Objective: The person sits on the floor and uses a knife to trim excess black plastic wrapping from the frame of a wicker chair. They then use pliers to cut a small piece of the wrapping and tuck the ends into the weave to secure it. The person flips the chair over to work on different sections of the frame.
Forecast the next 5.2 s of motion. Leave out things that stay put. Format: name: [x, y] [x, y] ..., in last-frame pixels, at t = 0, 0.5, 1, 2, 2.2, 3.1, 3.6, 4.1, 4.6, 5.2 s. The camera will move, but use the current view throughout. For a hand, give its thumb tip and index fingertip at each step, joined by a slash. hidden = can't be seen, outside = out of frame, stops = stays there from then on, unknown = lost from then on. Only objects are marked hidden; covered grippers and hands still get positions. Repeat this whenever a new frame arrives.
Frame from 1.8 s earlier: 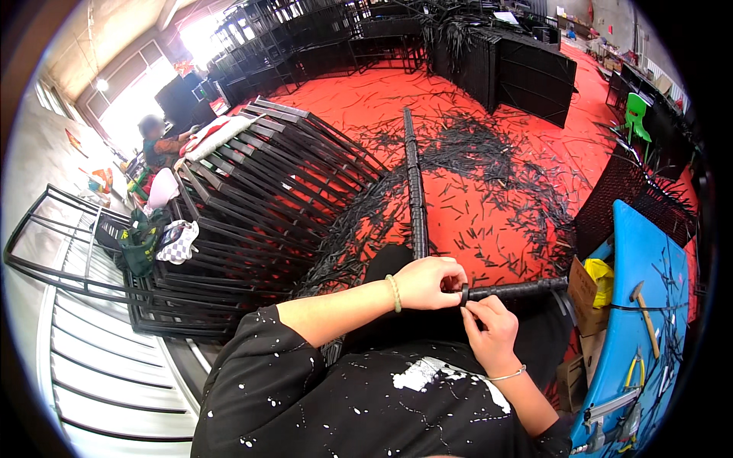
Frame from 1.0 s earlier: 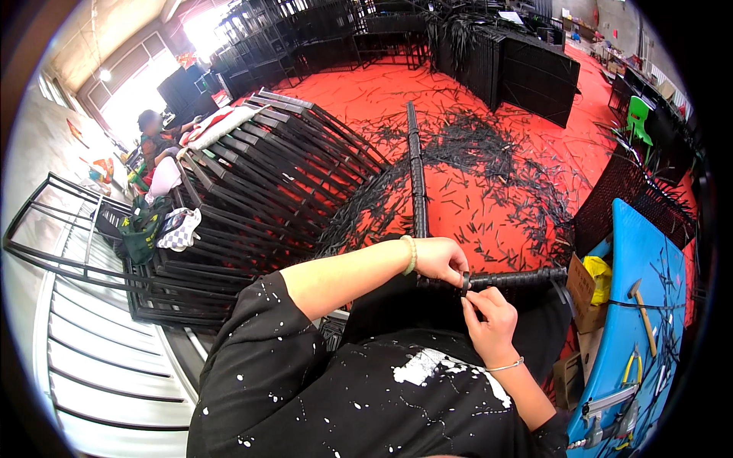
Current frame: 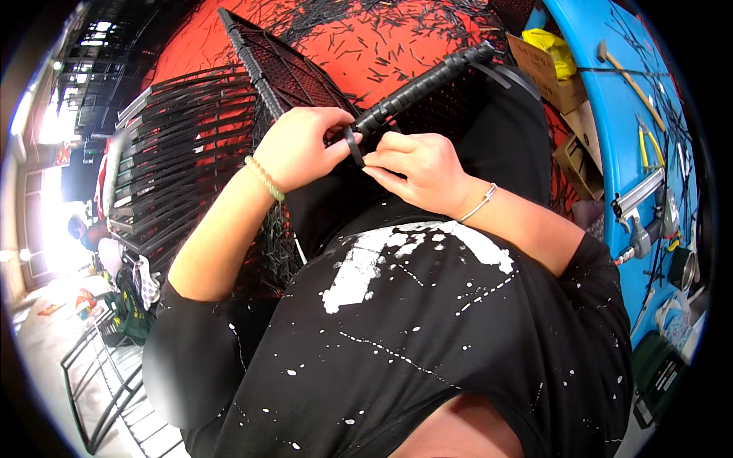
black woven wicker chair frame: [369, 118] [367, 118] [365, 117] [376, 121] [378, 120] [386, 115] [376, 118] stops
left hand: [353, 140]/[349, 125] [349, 143]/[345, 120] [337, 123]/[339, 117] [359, 133]/[354, 124] [365, 133]/[358, 123] [369, 140]/[360, 124] [356, 120]/[358, 111] [360, 124]/[360, 118] [367, 130]/[363, 126] [376, 136]/[364, 127]
right hand: [370, 172]/[372, 166] [363, 156]/[364, 147] [370, 144]/[369, 137] [386, 151]/[373, 135] [385, 152]/[372, 137] [385, 148]/[383, 140] [381, 136]/[380, 131] [383, 137]/[376, 127] [391, 138]/[379, 121] [383, 138]/[371, 118]

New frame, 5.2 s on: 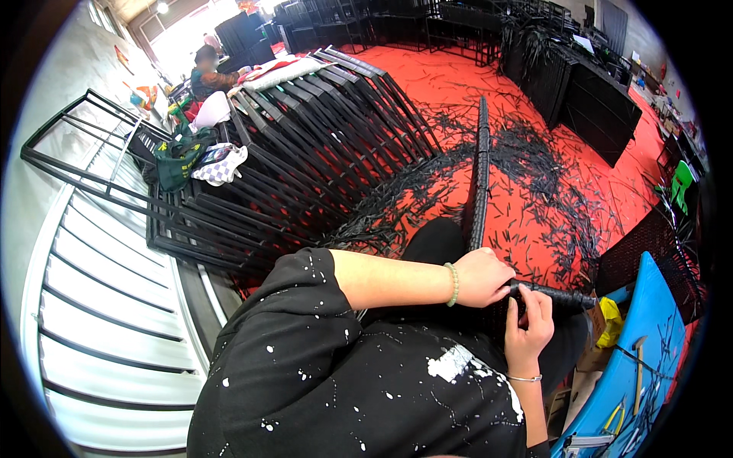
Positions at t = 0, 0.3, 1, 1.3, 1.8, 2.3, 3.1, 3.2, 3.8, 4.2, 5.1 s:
black woven wicker chair frame: [515, 286] [508, 287] [503, 286] [502, 287] [510, 289] [516, 287] [526, 244] [528, 233] [492, 179] [476, 169] [448, 171]
left hand: [502, 294]/[500, 283] [499, 292]/[505, 279] [484, 291]/[500, 277] [480, 282]/[492, 273] [490, 275]/[500, 269] [508, 289]/[494, 288] [485, 186]/[486, 195] [467, 170]/[473, 174] [336, 125]/[355, 127] [297, 119]/[306, 120] [258, 127]/[258, 126]
right hand: [512, 302]/[521, 287] [502, 294]/[517, 271] [493, 314]/[506, 289] [492, 325]/[502, 299] [493, 330]/[503, 305] [496, 318]/[505, 297] [547, 230]/[575, 187] [556, 209]/[580, 170] [564, 289]/[564, 285] [548, 264]/[549, 260] [566, 254]/[561, 245]

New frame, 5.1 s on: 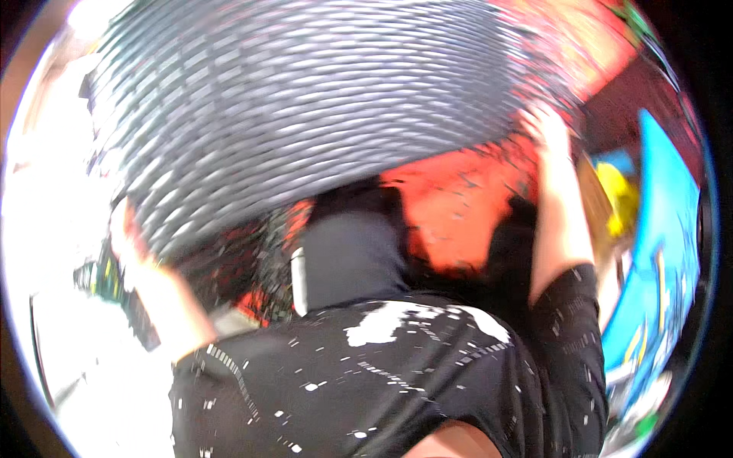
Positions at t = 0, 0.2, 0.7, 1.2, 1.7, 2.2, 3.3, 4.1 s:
black woven wicker chair frame: [304, 97] [311, 102] [302, 103] [338, 88] [333, 91] [315, 128] [338, 90] [334, 93]
left hand: [115, 212]/[121, 200] [129, 197]/[139, 179] [111, 211]/[120, 191] [112, 206]/[125, 186] [115, 213]/[131, 191] [116, 221]/[128, 195] [116, 198]/[127, 178] [123, 203]/[135, 181]
right hand: [535, 108]/[525, 98] [544, 109]/[536, 106] [542, 105]/[532, 97] [510, 108]/[506, 107] [514, 111]/[511, 110] [525, 108]/[535, 104] [523, 119]/[534, 121] [518, 109]/[517, 110]

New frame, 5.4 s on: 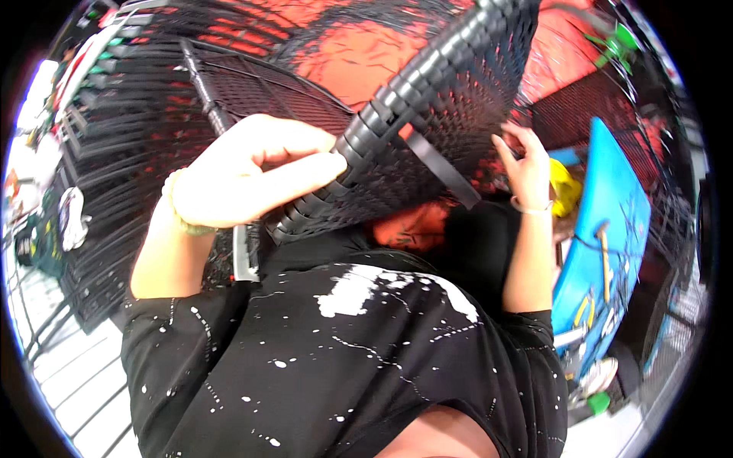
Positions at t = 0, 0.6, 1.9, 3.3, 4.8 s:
black woven wicker chair frame: [395, 132] [410, 216] [397, 213] [410, 214] [413, 210]
left hand: [338, 170]/[321, 192] [377, 225]/[369, 212] [366, 258]/[377, 210] [379, 238]/[391, 207] [404, 223]/[417, 191]
right hand: [493, 131]/[507, 119] [444, 222]/[456, 196] [430, 245]/[429, 209] [426, 228]/[430, 207] [428, 217]/[429, 200]

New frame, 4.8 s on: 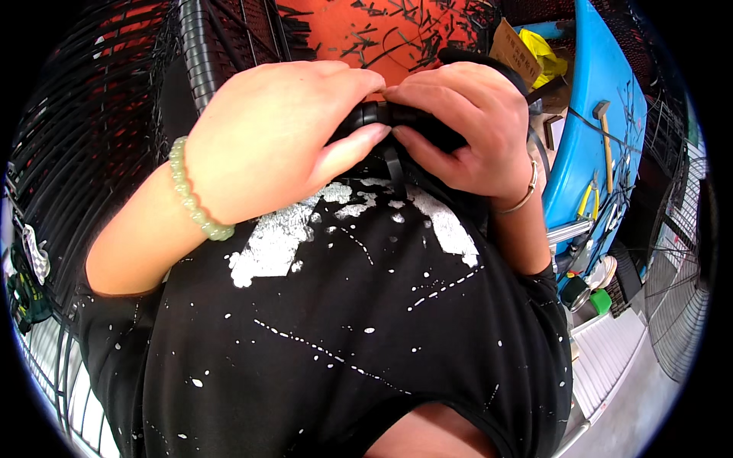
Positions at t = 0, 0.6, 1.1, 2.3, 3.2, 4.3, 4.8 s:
black woven wicker chair frame: [372, 114] [367, 118] [374, 116] [352, 114] [339, 119] [375, 115] [380, 114]
left hand: [361, 136]/[374, 84] [350, 136]/[365, 98] [357, 133]/[371, 96] [304, 145]/[301, 107] [321, 140]/[326, 102] [349, 138]/[361, 99] [349, 140]/[358, 99]
right hand: [399, 122]/[396, 96] [390, 127]/[387, 103] [409, 125]/[407, 99] [399, 122]/[399, 96] [372, 136]/[364, 99] [407, 144]/[401, 107] [394, 190]/[364, 174]

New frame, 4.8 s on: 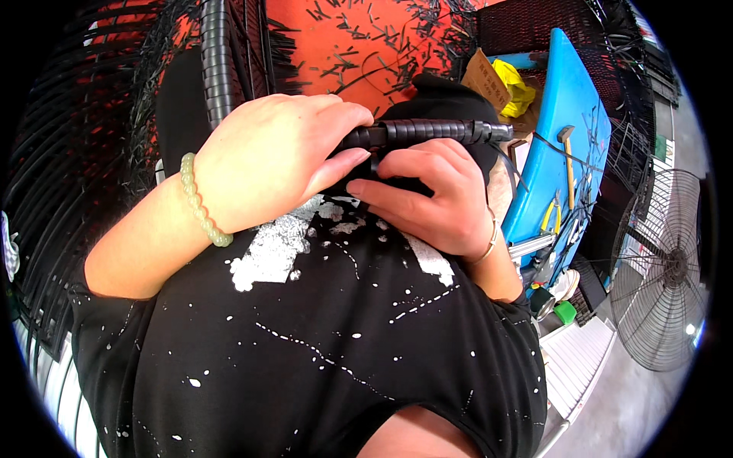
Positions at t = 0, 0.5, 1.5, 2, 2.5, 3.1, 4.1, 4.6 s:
black woven wicker chair frame: [378, 135] [377, 133] [359, 137] [350, 131] [367, 115] [373, 90] [340, 103] [339, 102]
left hand: [348, 156]/[360, 120] [346, 161]/[362, 116] [306, 158]/[326, 120] [327, 144]/[327, 113] [351, 133]/[355, 99] [353, 106]/[349, 73] [328, 123]/[344, 83] [311, 122]/[327, 88]
right hand: [382, 206]/[361, 189] [392, 184]/[390, 156] [372, 210]/[391, 195] [366, 155]/[381, 127] [369, 133]/[410, 104] [368, 109]/[408, 86] [351, 121]/[362, 94] [351, 116]/[362, 91]

